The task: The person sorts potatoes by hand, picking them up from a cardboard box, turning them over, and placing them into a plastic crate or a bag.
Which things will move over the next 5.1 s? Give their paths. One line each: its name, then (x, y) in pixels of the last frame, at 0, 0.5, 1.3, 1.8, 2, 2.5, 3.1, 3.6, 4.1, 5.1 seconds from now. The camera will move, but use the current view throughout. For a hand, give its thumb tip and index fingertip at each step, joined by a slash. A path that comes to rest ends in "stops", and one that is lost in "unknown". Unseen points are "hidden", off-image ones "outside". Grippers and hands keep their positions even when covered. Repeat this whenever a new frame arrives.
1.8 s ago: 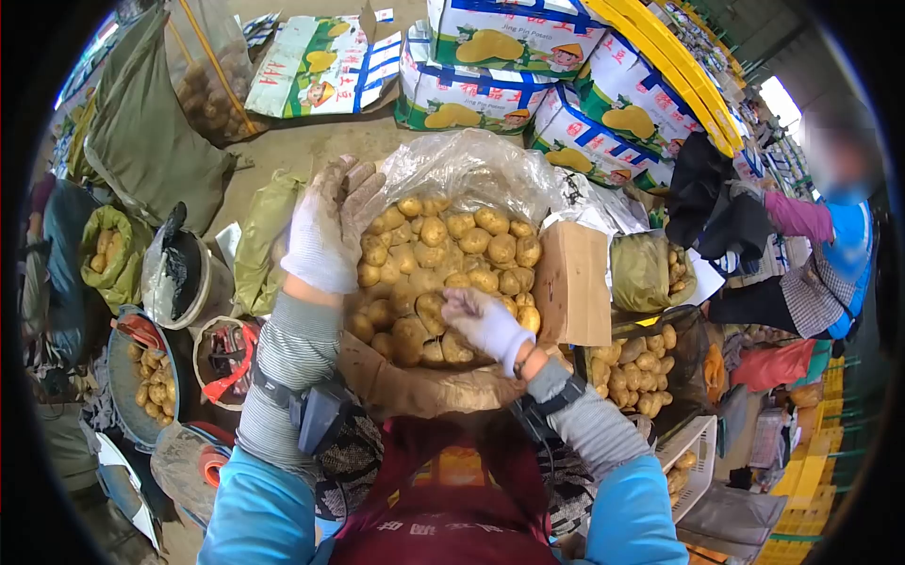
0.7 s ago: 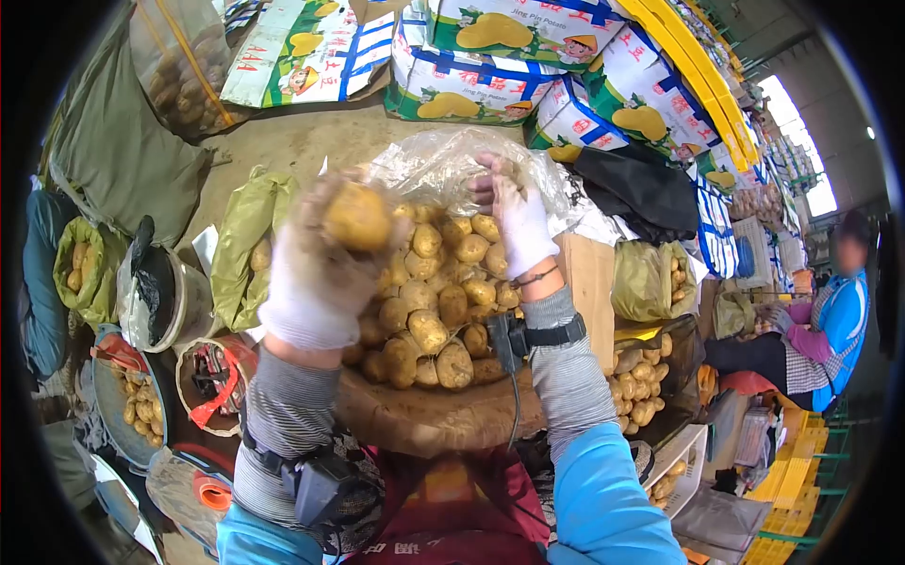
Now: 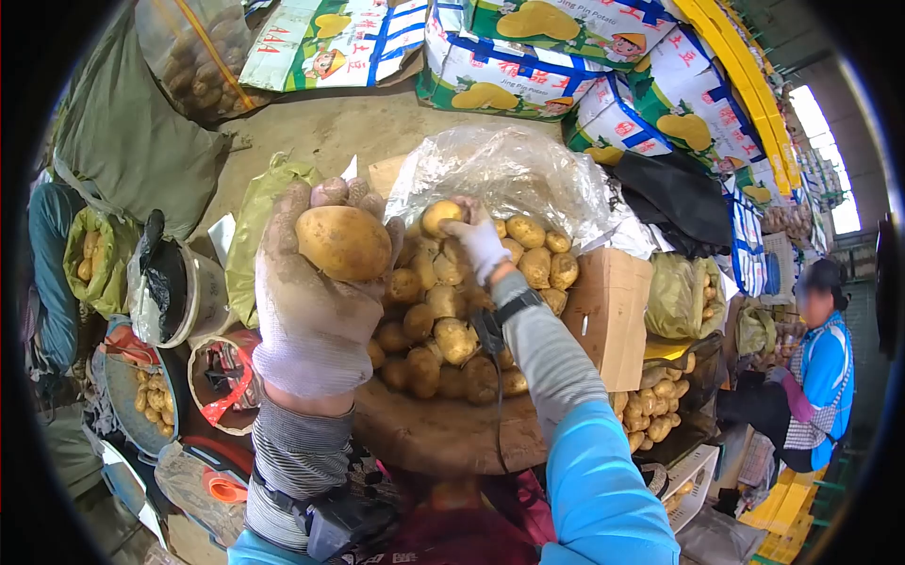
large oval potato: (344, 243) (351, 268) (305, 261) (287, 257) (299, 252) (310, 256) (343, 253) (504, 349) (443, 296) (361, 283)
speckled yellow potato: hidden hidden hidden hidden hidden hidden (457, 247) (532, 280) (446, 204) (315, 195)
oblong dirt-marked potato: hidden hidden hidden hidden hidden hidden hidden hidden (541, 310) (418, 198)
left hand: (307, 193)/(329, 188) (341, 233)/(334, 201) (258, 220)/(285, 200) (247, 220)/(276, 200) (259, 212)/(292, 189) (266, 217)/(296, 195) (301, 207)/(328, 192) (506, 315)/(508, 273) (489, 283)/(453, 199) (273, 202)/(352, 164)
right hand: (449, 224)/(451, 199) (520, 280)/(522, 267) (437, 310)/(439, 282) (383, 296)/(385, 288) (368, 333)/(365, 318) (466, 225)/(473, 212) (475, 231)/(441, 253) (555, 308)/(555, 244) (537, 312)/(542, 303) (481, 244)/(486, 218)

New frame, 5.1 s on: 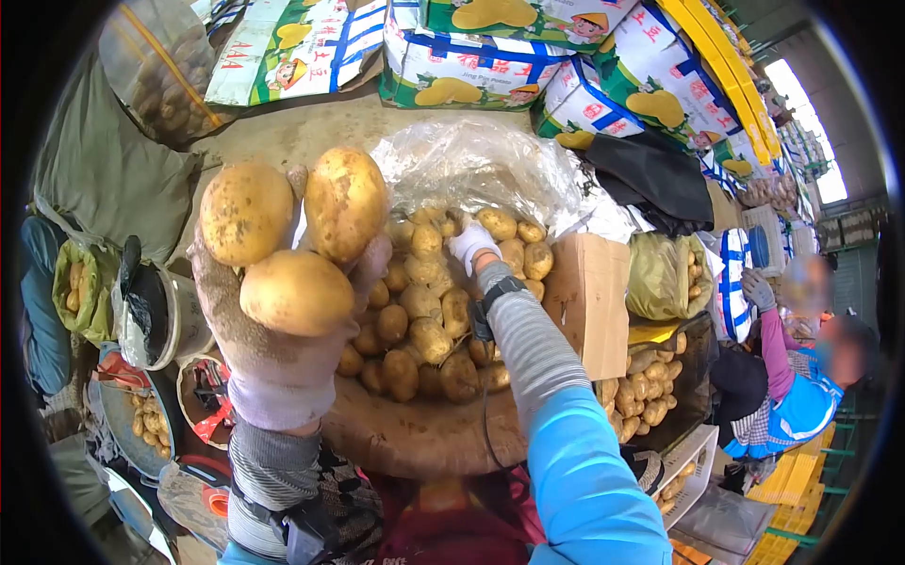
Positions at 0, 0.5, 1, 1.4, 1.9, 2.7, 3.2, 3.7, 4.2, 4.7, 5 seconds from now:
large oval potato: (297, 292) (321, 290) (302, 294) (344, 300) (383, 315) (716, 534) (693, 545) (680, 542) (681, 531) (677, 551) outside
speckled yellow potato: (246, 212) (271, 207) (249, 218) (302, 217) (377, 264) (744, 513) (717, 525) (708, 519) (706, 510) (701, 532) hidden
oblong dirt-marked potato: (345, 202) (370, 206) (345, 211) (398, 223) (437, 280) (736, 522) (707, 531) (688, 545) (690, 496) hidden hidden
small round potato: hidden (493, 247) (501, 303) (529, 302) (754, 498) hidden hidden hidden hidden hidden hidden
left hand: (208, 224)/(279, 178) (221, 227)/(294, 180) (203, 240)/(296, 182) (235, 229)/(348, 183) (377, 251)/(428, 222) (735, 530)/(746, 501) (707, 542)/(719, 518) (714, 515)/(713, 514) (708, 514)/(709, 502) (691, 541)/(717, 537) (770, 524)/(772, 495)
right hand: (448, 240)/(453, 214) (502, 271)/(500, 221) (519, 269)/(495, 259) (569, 278)/(524, 257) (739, 508)/(771, 482) (749, 558)/(756, 529) (702, 537)/(713, 518) (705, 538)/(705, 530) (705, 496)/(713, 481) (685, 532)/(708, 512) unknown

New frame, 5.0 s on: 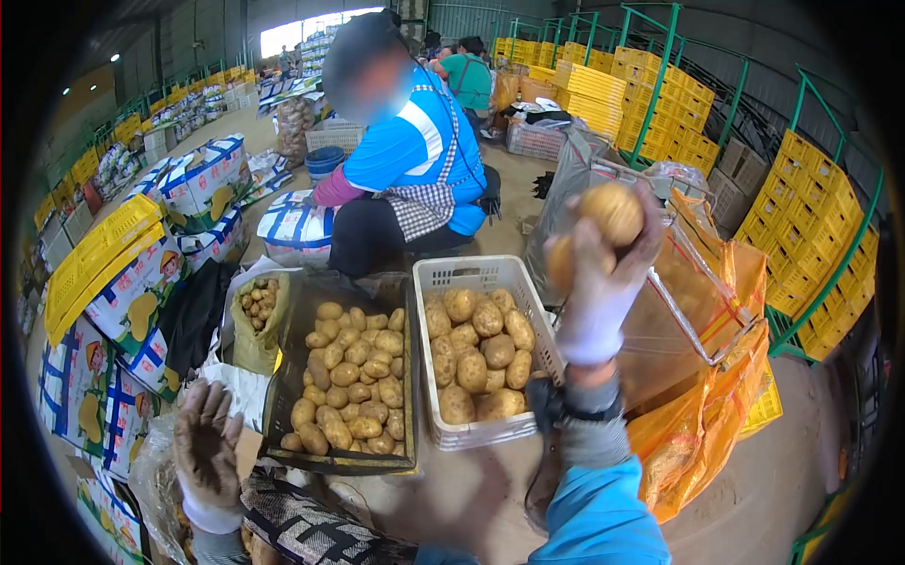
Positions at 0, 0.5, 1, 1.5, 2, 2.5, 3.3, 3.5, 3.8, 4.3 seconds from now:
yellow potato: hidden hidden hidden hidden hidden hidden (181, 481) (165, 446) (365, 401) hidden
left hand: (180, 426)/(203, 386) (128, 528)/(126, 504) (138, 553)/(135, 543) unknown
right hand: (579, 215)/(630, 183) (434, 235)/(447, 210) (184, 450)/(174, 442) (178, 510)/(183, 500) (182, 533)/(183, 520) (183, 519)/(181, 507) (173, 473)/(180, 484) (155, 440)/(164, 442) (373, 402)/(368, 369) (721, 395)/(714, 401)

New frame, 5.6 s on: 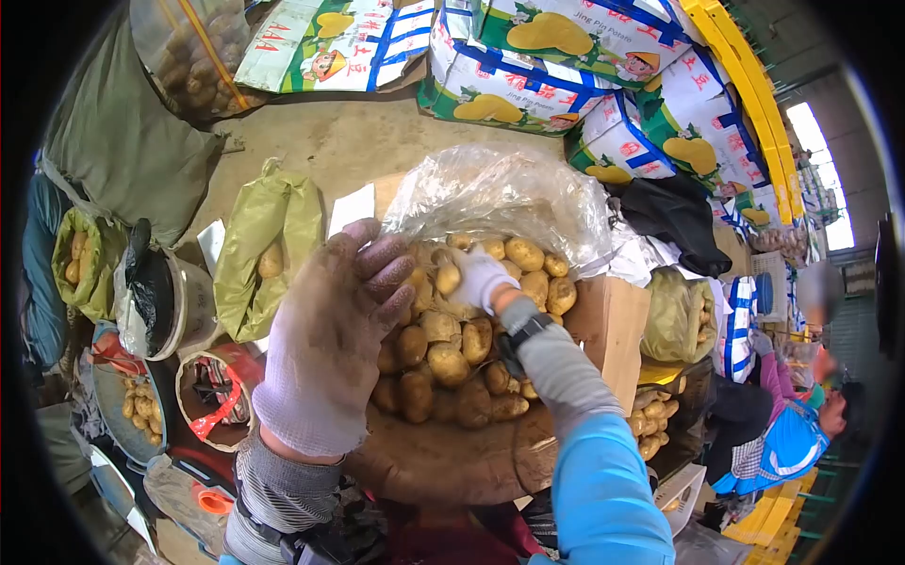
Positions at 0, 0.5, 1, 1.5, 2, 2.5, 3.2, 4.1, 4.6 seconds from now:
large yellow potato: hidden hidden hidden (466, 293) (548, 359) (556, 362) (572, 399) (763, 545) hidden
left hand: (325, 249)/(368, 229) (318, 261)/(361, 241) (312, 260)/(355, 237) (393, 267)/(412, 250) (540, 377)/(544, 319) (555, 359)/(540, 351) (574, 397)/(567, 358) (499, 312)/(495, 314) (490, 334)/(485, 335)
right hand: (452, 294)/(448, 256) (442, 248)/(454, 240) (446, 256)/(442, 254) (480, 286)/(465, 285) (579, 385)/(613, 324) (539, 401)/(579, 329) (603, 396)/(583, 365) (760, 561)/(769, 534) unknown

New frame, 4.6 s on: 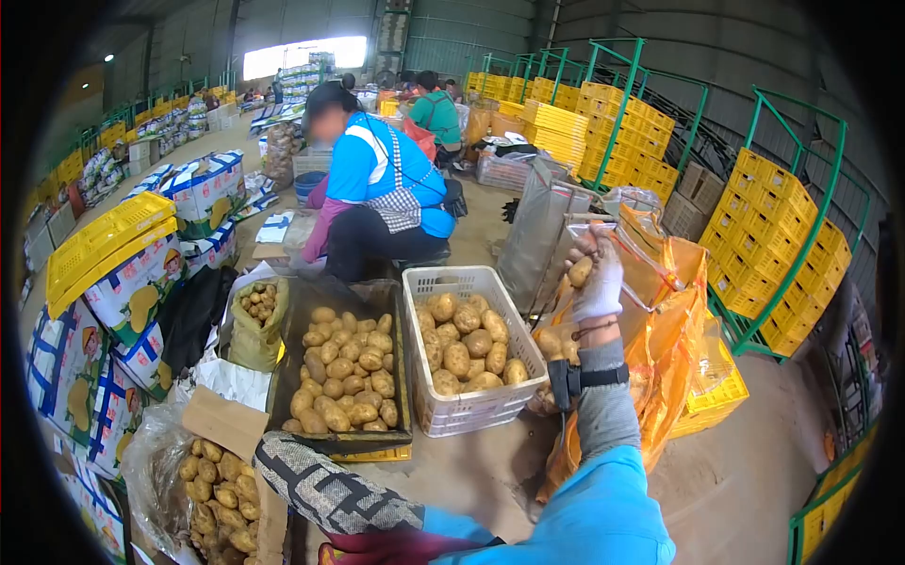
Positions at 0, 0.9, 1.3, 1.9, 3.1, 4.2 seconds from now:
left hand: (169, 522)/(174, 524) (146, 541)/(146, 536) unknown
right hand: (609, 231)/(592, 226) (323, 278)/(322, 265) (183, 500)/(173, 489) (197, 537)/(195, 537) (174, 509)/(149, 494) (144, 472)/(150, 480)

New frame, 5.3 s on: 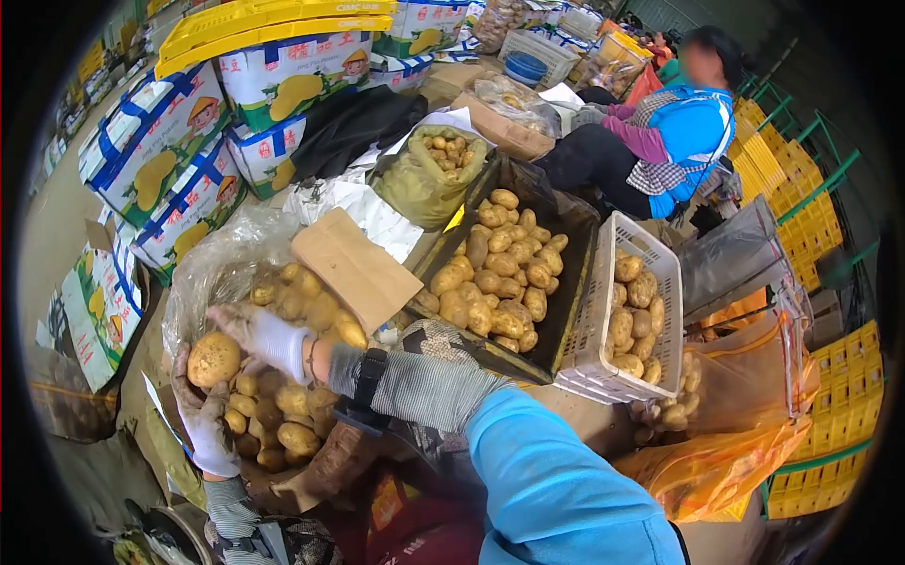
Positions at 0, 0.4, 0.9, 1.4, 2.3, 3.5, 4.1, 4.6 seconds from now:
oval yellow potato: (213, 360) (418, 221) hidden hidden hidden hidden hidden hidden
plump yellow potato: hidden hidden hidden hidden (232, 365) (221, 383) (210, 367) (250, 341)
left hand: (219, 383)/(190, 347) (202, 389)/(192, 357) (175, 382)/(171, 362) (140, 407)/(140, 387) (214, 386)/(221, 365) (242, 397)/(203, 366) (231, 397)/(189, 351) (212, 382)/(197, 342)
right hand: (218, 341)/(210, 322) (402, 230)/(407, 215) (300, 300)/(310, 302) (324, 357)/(319, 348) (247, 379)/(217, 338) (213, 360)/(214, 307) (215, 336)/(211, 321) (269, 382)/(245, 305)

